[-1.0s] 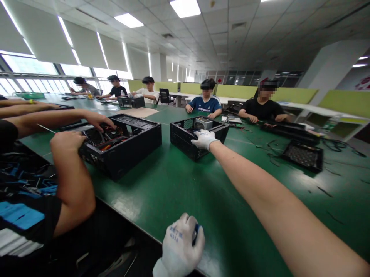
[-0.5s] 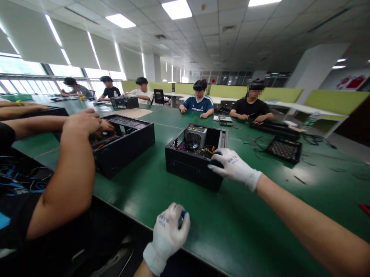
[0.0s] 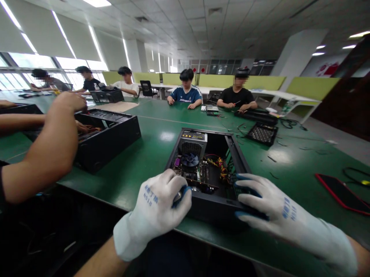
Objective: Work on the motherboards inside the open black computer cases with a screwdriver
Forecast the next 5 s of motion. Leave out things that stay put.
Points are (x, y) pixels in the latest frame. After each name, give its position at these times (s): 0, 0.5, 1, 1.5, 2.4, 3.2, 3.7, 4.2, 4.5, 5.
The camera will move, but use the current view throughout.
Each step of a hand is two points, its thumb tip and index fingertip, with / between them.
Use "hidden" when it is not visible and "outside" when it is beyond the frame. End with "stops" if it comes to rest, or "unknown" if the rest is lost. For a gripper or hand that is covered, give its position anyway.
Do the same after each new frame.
black computer case with purple-port motherboard: (205, 177) (214, 193) (219, 198) (219, 197) (219, 196) (219, 195) (219, 195) (220, 196) stops
dark CPU cooler fan: (190, 160) (190, 160) (190, 160) (196, 173) (205, 176) (213, 179) (213, 179) (216, 178) (214, 177) (216, 173)
left hand: (186, 189)/(185, 190) (192, 217)/(185, 228) stops
right hand: (242, 215)/(237, 201) (269, 262)/(256, 236) (207, 195)/(206, 179) (205, 180)/(203, 180) (210, 189)/(210, 179) (214, 191)/(214, 170) (215, 190)/(214, 171) (217, 189)/(218, 170) (215, 188)/(216, 168) (212, 180)/(219, 169)

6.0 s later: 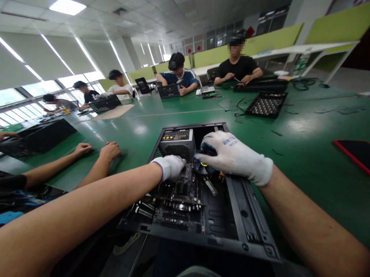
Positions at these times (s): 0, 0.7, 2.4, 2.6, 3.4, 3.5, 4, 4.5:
black computer case with purple-port motherboard: (194, 192) (194, 192) hidden (123, 163) (75, 156) stops
dark CPU cooler fan: (204, 162) (202, 162) (171, 151) (171, 151) (171, 151) hidden hidden hidden
black computer case with green motherboard: (169, 91) (169, 91) (169, 91) (169, 91) (169, 91) (169, 91) (169, 91) (185, 121)

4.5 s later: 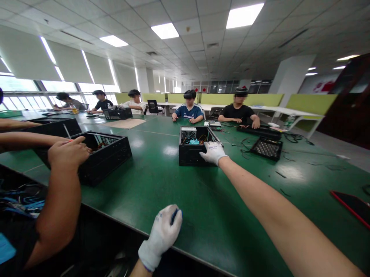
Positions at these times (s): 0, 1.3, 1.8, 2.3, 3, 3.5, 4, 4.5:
black computer case with green motherboard: (199, 147) (224, 210) (232, 220) (232, 221) (230, 218) stops
light blue CPU cooler fan: (194, 142) (194, 142) (204, 194) (204, 191) (219, 183) (221, 188) (223, 183) (224, 180)
left hand: (180, 211)/(180, 211) (222, 250)/(216, 256) (221, 253)/(215, 260) (221, 252)/(215, 256) (221, 251)/(215, 259) stops
right hand: (200, 152)/(204, 145) outside/(255, 274) (204, 214)/(212, 192) (203, 211)/(210, 189) (217, 203)/(225, 182) (223, 208)/(228, 185) (225, 202)/(230, 179) (227, 196)/(233, 184)

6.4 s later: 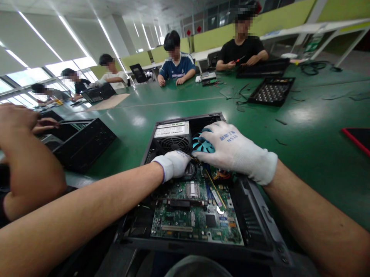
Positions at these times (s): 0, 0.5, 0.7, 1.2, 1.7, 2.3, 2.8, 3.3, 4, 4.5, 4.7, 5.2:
black computer case with green motherboard: (195, 191) (195, 191) (195, 191) (195, 191) (195, 191) (195, 191) (195, 191) (188, 191) (116, 162) (95, 153) (42, 162) (42, 162)
light blue CPU cooler fan: (203, 146) (203, 146) (203, 146) (203, 146) (202, 147) (203, 144) (204, 143) (69, 134) stops
left hand: (185, 172)/(189, 164) (189, 171)/(191, 163) (189, 171)/(192, 162) (189, 172)/(193, 161) (188, 175)/(192, 161) (186, 177)/(190, 162) (185, 178)/(189, 161) (198, 167)/(195, 162) (157, 211)/(160, 207) (152, 179)/(155, 176) (152, 179)/(155, 177) (153, 177)/(154, 179)
right hand: (194, 153)/(201, 141) (194, 154)/(201, 141) (194, 155)/(202, 142) (193, 154)/(201, 141) (192, 154)/(202, 143) (193, 151)/(201, 141) (193, 150)/(200, 140) (241, 174)/(238, 149) (153, 148)/(163, 124) (120, 144)/(131, 133) (143, 156)/(151, 146) (212, 188)/(218, 170)

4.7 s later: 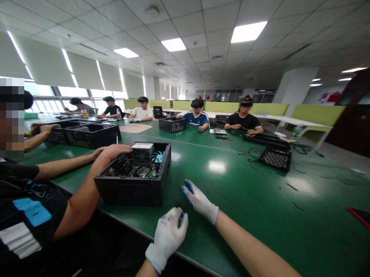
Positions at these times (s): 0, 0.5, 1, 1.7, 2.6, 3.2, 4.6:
left hand: (183, 215)/(184, 214) (183, 213)/(182, 216) (183, 213)/(182, 216) (184, 213)/(181, 217) stops
right hand: (183, 187)/(183, 180) (250, 239)/(249, 222) (262, 252)/(258, 238) (260, 247)/(258, 234) (260, 248)/(259, 234) stops

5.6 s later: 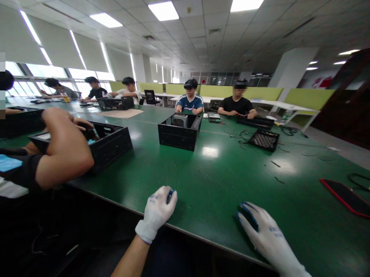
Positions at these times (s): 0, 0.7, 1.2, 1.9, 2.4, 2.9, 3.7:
left hand: (174, 192)/(172, 193) (174, 192)/(172, 194) (174, 192)/(172, 194) (170, 183)/(168, 187) (137, 136)/(138, 143) (172, 191)/(173, 185) (176, 194)/(173, 199)

